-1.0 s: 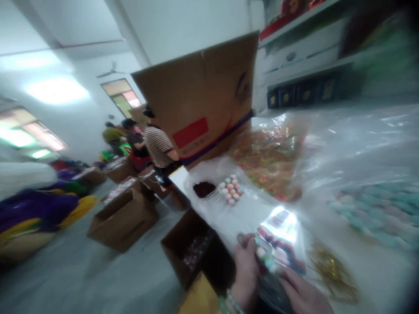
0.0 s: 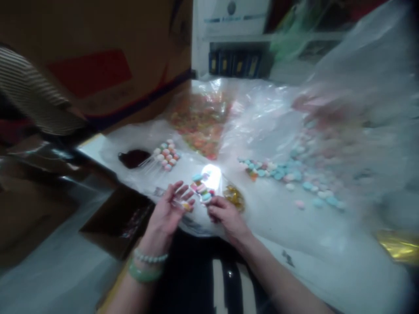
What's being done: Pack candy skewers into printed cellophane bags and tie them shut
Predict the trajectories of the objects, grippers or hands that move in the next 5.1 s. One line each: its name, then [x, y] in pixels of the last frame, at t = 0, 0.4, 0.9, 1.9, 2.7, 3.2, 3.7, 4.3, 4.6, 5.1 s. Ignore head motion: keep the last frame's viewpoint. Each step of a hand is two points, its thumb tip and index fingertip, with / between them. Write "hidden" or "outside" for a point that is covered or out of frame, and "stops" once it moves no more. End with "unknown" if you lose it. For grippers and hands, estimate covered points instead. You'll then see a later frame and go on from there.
pastel candy skewer: [202, 189] [204, 187] [209, 184] [208, 186] [197, 193] [203, 177] [204, 180] [195, 195] stops
printed cellophane bag: [183, 199] [191, 195] [192, 195] [193, 201] [169, 192] [185, 189] [192, 194] [168, 190] [162, 188] [164, 189]
left hand: [175, 183]/[181, 183] [199, 186]/[203, 185] [202, 194]/[200, 195] [200, 198]/[203, 200] [169, 188]/[171, 188] [189, 189]/[189, 184] [199, 195]/[201, 194] [170, 188]/[173, 187] [167, 188]/[168, 187] [167, 188]/[169, 187]
right hand: [208, 207]/[207, 207] [206, 206]/[210, 206] [207, 203]/[210, 198] [211, 200]/[209, 202] [213, 208]/[207, 207] [203, 200]/[205, 192] [213, 196]/[211, 195] [215, 207]/[208, 209] stops

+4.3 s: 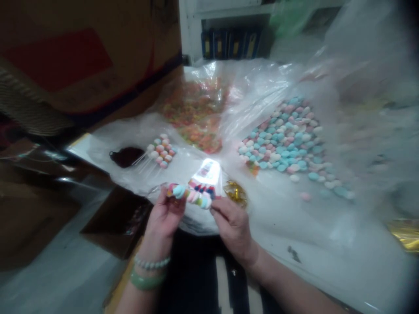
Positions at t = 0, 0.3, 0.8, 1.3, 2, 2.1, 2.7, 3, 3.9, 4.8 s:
pastel candy skewer: [193, 195] [194, 197] [196, 195] [197, 194] [196, 197] [196, 197] [197, 200] stops
left hand: [167, 189]/[169, 187] [162, 188]/[163, 188] [163, 189]/[164, 188] [166, 188]/[166, 188] [168, 187]/[167, 188] [169, 188]/[168, 188] [173, 189]/[172, 191] [172, 188]/[171, 191] [179, 188]/[183, 190] [180, 188]/[182, 190]
right hand: [215, 208]/[207, 210] [219, 211]/[207, 210] [218, 209]/[209, 210] [219, 208]/[208, 207] [218, 211]/[208, 208] [218, 210]/[208, 208] [214, 213]/[214, 215] [214, 216]/[213, 216] [215, 214]/[210, 214] [210, 220]/[211, 216]

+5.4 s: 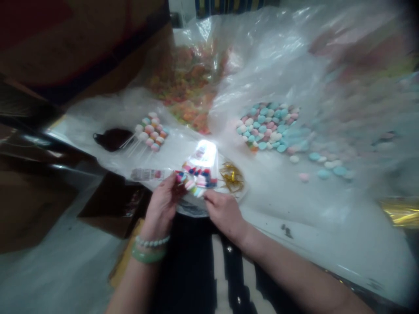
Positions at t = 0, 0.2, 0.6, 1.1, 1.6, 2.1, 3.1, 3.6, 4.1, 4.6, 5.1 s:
printed cellophane bag: [156, 175] [155, 174] [169, 168] [166, 165] [169, 172] [171, 170] [167, 172] [167, 173] [167, 177] [173, 173] [176, 174]
left hand: [177, 172]/[178, 176] [179, 173]/[181, 175] [185, 173]/[191, 178] [177, 169]/[184, 167] [175, 172]/[180, 172] [183, 171]/[188, 172] [171, 171]/[180, 169] [171, 170]/[180, 171] [170, 172]/[181, 174] [176, 171]/[189, 172] [174, 170]/[187, 171]
right hand: [208, 200]/[201, 204] [208, 200]/[201, 203] [206, 196]/[199, 198] [207, 195]/[202, 197] [208, 198]/[210, 194] [206, 196]/[204, 198] [205, 198]/[204, 199] [205, 197]/[202, 199] [206, 195]/[203, 199] [203, 195]/[198, 195] [203, 196]/[201, 200]

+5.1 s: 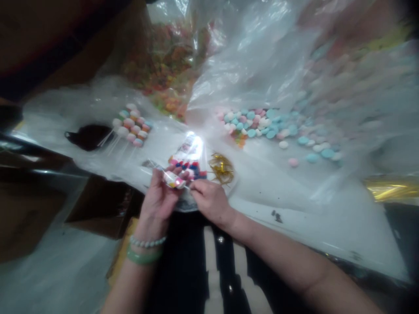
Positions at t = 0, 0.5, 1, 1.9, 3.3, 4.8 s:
pastel candy skewer: [172, 179] [170, 180] [170, 180] [165, 179] [168, 168] [179, 183]
printed cellophane bag: [160, 171] [157, 173] [158, 176] [160, 178] [168, 168] [179, 183]
left hand: [158, 167]/[172, 167] [157, 170]/[168, 169] [158, 172]/[169, 174] [160, 172]/[166, 167] [182, 170]/[180, 166] [184, 200]/[191, 206]
right hand: [191, 191]/[188, 196] [192, 190]/[190, 194] [194, 189]/[191, 190] [192, 193]/[191, 196] [193, 186]/[186, 174] [181, 186]/[183, 178]

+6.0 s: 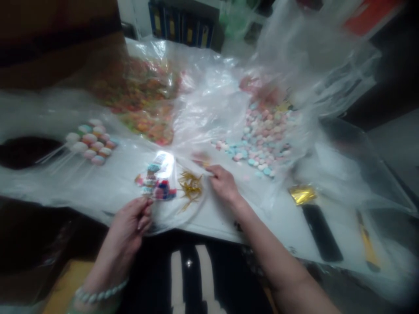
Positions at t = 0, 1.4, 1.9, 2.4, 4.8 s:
pastel candy skewer: [151, 181] [160, 194] [157, 193] [157, 189] [126, 187]
printed cellophane bag: [151, 181] [160, 194] [157, 193] [157, 189] [126, 187]
gold twist tie: [205, 164] hidden hidden [156, 208] hidden
left hand: [149, 198]/[150, 204] [162, 206]/[163, 215] [161, 207]/[161, 213] [152, 207]/[153, 214] [85, 196]/[102, 186]

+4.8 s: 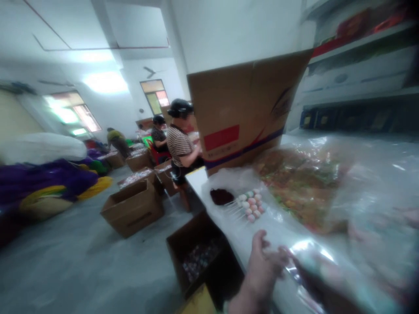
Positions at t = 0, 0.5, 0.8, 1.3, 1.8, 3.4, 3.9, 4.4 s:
pastel candy skewer: [314, 264] outside [218, 270] hidden hidden hidden hidden hidden
printed cellophane bag: [314, 264] outside [218, 270] hidden hidden hidden hidden hidden
stack of printed cellophane bags: [308, 257] [308, 257] [308, 257] [310, 261] [317, 265] [315, 251] stops
pastel candy skewer: [248, 196] [248, 196] [248, 196] [248, 196] [248, 196] [251, 192] [248, 197] [264, 212]
pastel candy skewer: [257, 213] [257, 213] [257, 213] [257, 213] [257, 213] [257, 213] [266, 210] [284, 220]
left hand: [287, 252]/[283, 245] outside [221, 267]/[217, 268] [291, 244]/[286, 249] [305, 246]/[293, 244] [246, 199]/[243, 200] [248, 210]/[247, 215] [256, 229]/[256, 237]
right hand: [298, 256]/[295, 272] outside [291, 306]/outside [339, 279]/[324, 268] [360, 289]/[343, 281] [250, 221]/[251, 221] [260, 221]/[262, 220] [289, 243]/[286, 243]

